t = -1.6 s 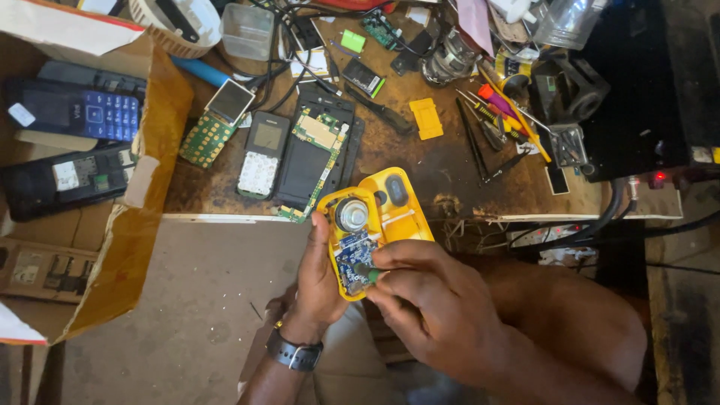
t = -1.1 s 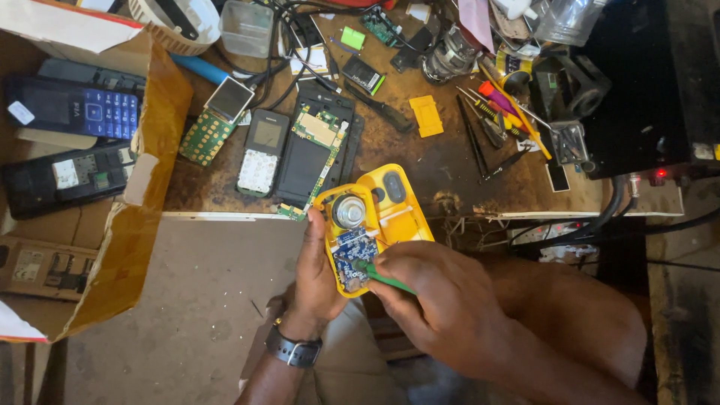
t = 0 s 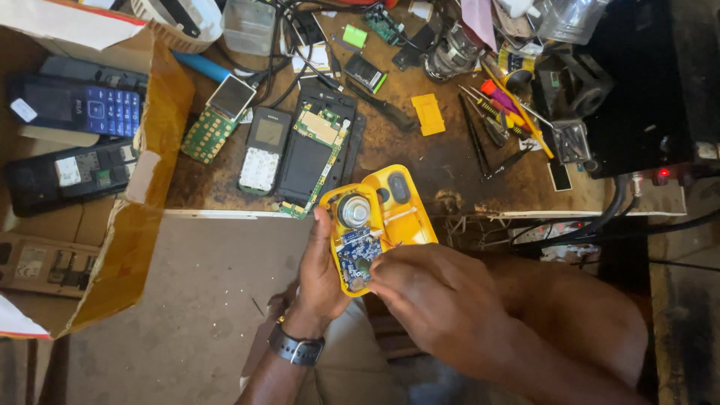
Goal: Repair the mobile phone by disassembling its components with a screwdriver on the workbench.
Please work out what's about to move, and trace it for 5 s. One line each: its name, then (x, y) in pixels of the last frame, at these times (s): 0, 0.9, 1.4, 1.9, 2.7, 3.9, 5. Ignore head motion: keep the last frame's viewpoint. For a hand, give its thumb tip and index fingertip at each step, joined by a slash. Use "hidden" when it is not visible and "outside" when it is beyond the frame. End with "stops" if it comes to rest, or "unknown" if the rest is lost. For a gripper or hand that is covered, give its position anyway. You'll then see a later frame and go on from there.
green-handled screwdriver: hidden hidden hidden (397, 266) (473, 174) (470, 170) (482, 202)
left hand: (316, 211)/(375, 193) (309, 212)/(373, 191) (314, 211)/(371, 190) (310, 210)/(374, 191) (316, 213)/(360, 191) (316, 217)/(356, 191) (301, 211)/(362, 188)
right hand: (376, 288)/(380, 271) (368, 304)/(370, 299) (376, 297)/(373, 283) (386, 287)/(387, 261) (463, 175)/(470, 154) (462, 174)/(471, 151) (475, 206)/(494, 184)

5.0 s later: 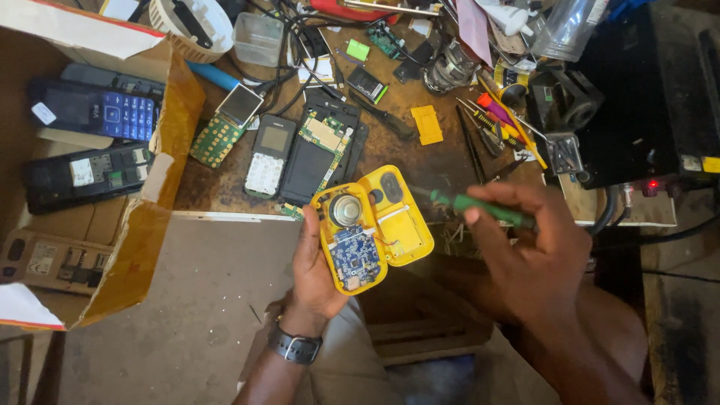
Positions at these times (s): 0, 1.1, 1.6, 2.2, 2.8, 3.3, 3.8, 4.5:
green-handled screwdriver: (475, 206) (407, 282) (405, 284) (414, 277) stops
right hand: (468, 209)/(487, 189) (408, 293)/(406, 266) (404, 294)/(403, 268) (415, 287)/(415, 262) stops

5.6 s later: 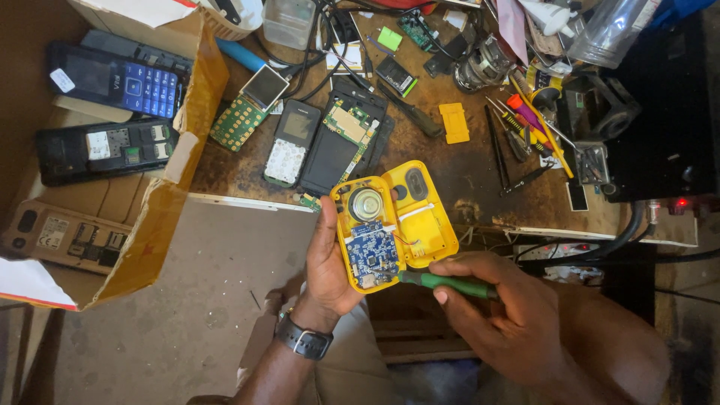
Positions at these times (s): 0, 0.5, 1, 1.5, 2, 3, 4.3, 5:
green-handled screwdriver: (440, 282) (439, 283) (443, 278) (442, 282) (443, 282) (439, 282) (402, 288) (398, 288)
right hand: (440, 291)/(440, 266) (440, 290)/(440, 267) (443, 286)/(445, 262) (442, 290)/(445, 264) (444, 291)/(446, 264) (441, 293)/(444, 266) (418, 310)/(411, 291) (434, 329)/(413, 291)

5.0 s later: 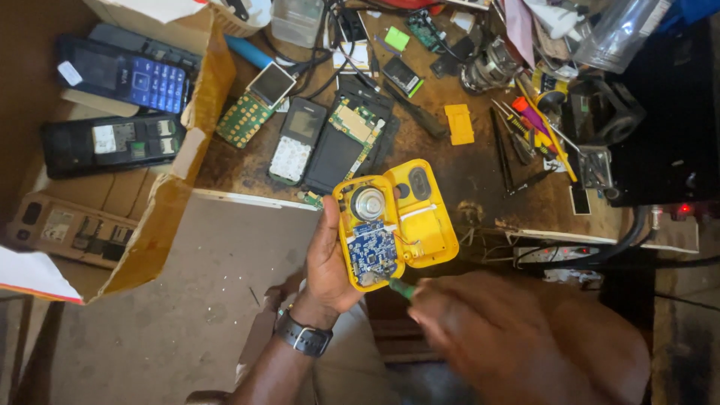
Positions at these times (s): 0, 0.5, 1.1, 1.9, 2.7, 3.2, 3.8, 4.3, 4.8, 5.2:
yellow mobile phone: (390, 226) (391, 225) (391, 225) (390, 227) (389, 225) (394, 228) (396, 229) (396, 230) (400, 231) (406, 237)
green-handled screwdriver: (404, 289) (402, 287) (409, 282) (402, 285) (402, 286) (437, 299) (477, 313) (471, 310) (463, 311) (461, 313)
left hand: (325, 200)/(390, 184) (328, 199)/(388, 181) (329, 200)/(388, 182) (330, 201)/(389, 184) (330, 200)/(385, 180) (329, 202)/(392, 185) (327, 205)/(384, 185) (326, 208)/(384, 185) (334, 210)/(386, 187) (352, 215)/(395, 193)
right hand: (440, 331)/(420, 292) (427, 317)/(414, 299) (417, 302)/(422, 290) (412, 308)/(414, 294) (402, 304)/(412, 292) (458, 304)/(433, 295) (462, 223)/(420, 226) (459, 234)/(429, 225) (458, 233)/(430, 222) (463, 243)/(439, 231)

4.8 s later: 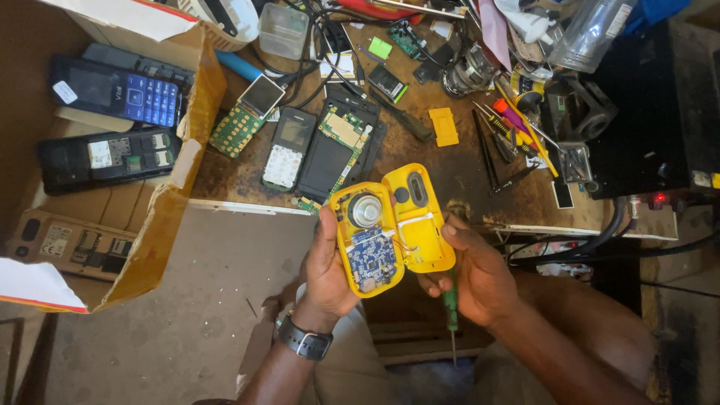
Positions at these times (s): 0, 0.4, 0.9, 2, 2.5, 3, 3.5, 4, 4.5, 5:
yellow mobile phone: (388, 231) (395, 236) (400, 246) (406, 252) (406, 251) (404, 250) (404, 250) (401, 251) (402, 252) (396, 262)
green-handled screwdriver: (451, 304) (450, 307) (446, 313) (449, 323) (454, 322) (451, 323) (455, 327) (459, 331) (475, 314) (495, 292)
left hand: (323, 214)/(373, 190) (341, 217)/(382, 195) (362, 230)/(398, 210) (405, 238)/(394, 212) (425, 253)/(389, 210) (420, 254)/(396, 207) (416, 246)/(399, 207) (416, 252)/(394, 209) (380, 234)/(395, 201) (406, 249)/(409, 218)
right hand: (442, 229)/(416, 221) (448, 239)/(426, 230) (438, 255)/(423, 246) (428, 274)/(413, 255) (427, 276)/(408, 250) (422, 278)/(402, 246) (421, 276)/(401, 246) (419, 282)/(401, 249) (392, 293)/(413, 254) (446, 291)/(431, 257)

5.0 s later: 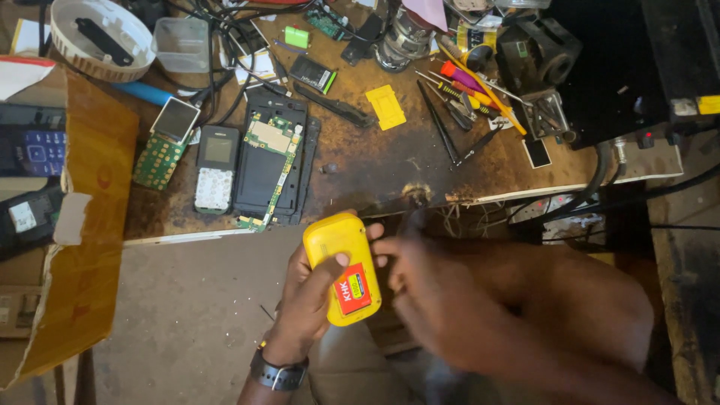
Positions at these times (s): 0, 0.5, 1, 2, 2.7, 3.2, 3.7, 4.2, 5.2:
yellow mobile phone: (343, 269) (345, 274) (342, 273) (345, 253) (355, 249) stops
green-handled screwdriver: (430, 296) (438, 269) (397, 266) (399, 217) (405, 211) (404, 221) (402, 220) stops
left hand: (348, 255)/(355, 218) (355, 264)/(362, 224) (351, 262)/(356, 224) (352, 235)/(354, 206) (362, 232)/(369, 209) (363, 231)/(367, 209) (365, 233)/(371, 212) (361, 233)/(364, 207) (367, 233)/(367, 210)
right hand: (400, 292)/(382, 256) (459, 311)/(478, 277) (398, 294)/(416, 284) (396, 234)/(403, 209) (404, 223)/(401, 200) (398, 233)/(396, 213) (395, 231)/(388, 210) (381, 231)/(389, 204) (394, 231)/(391, 212)

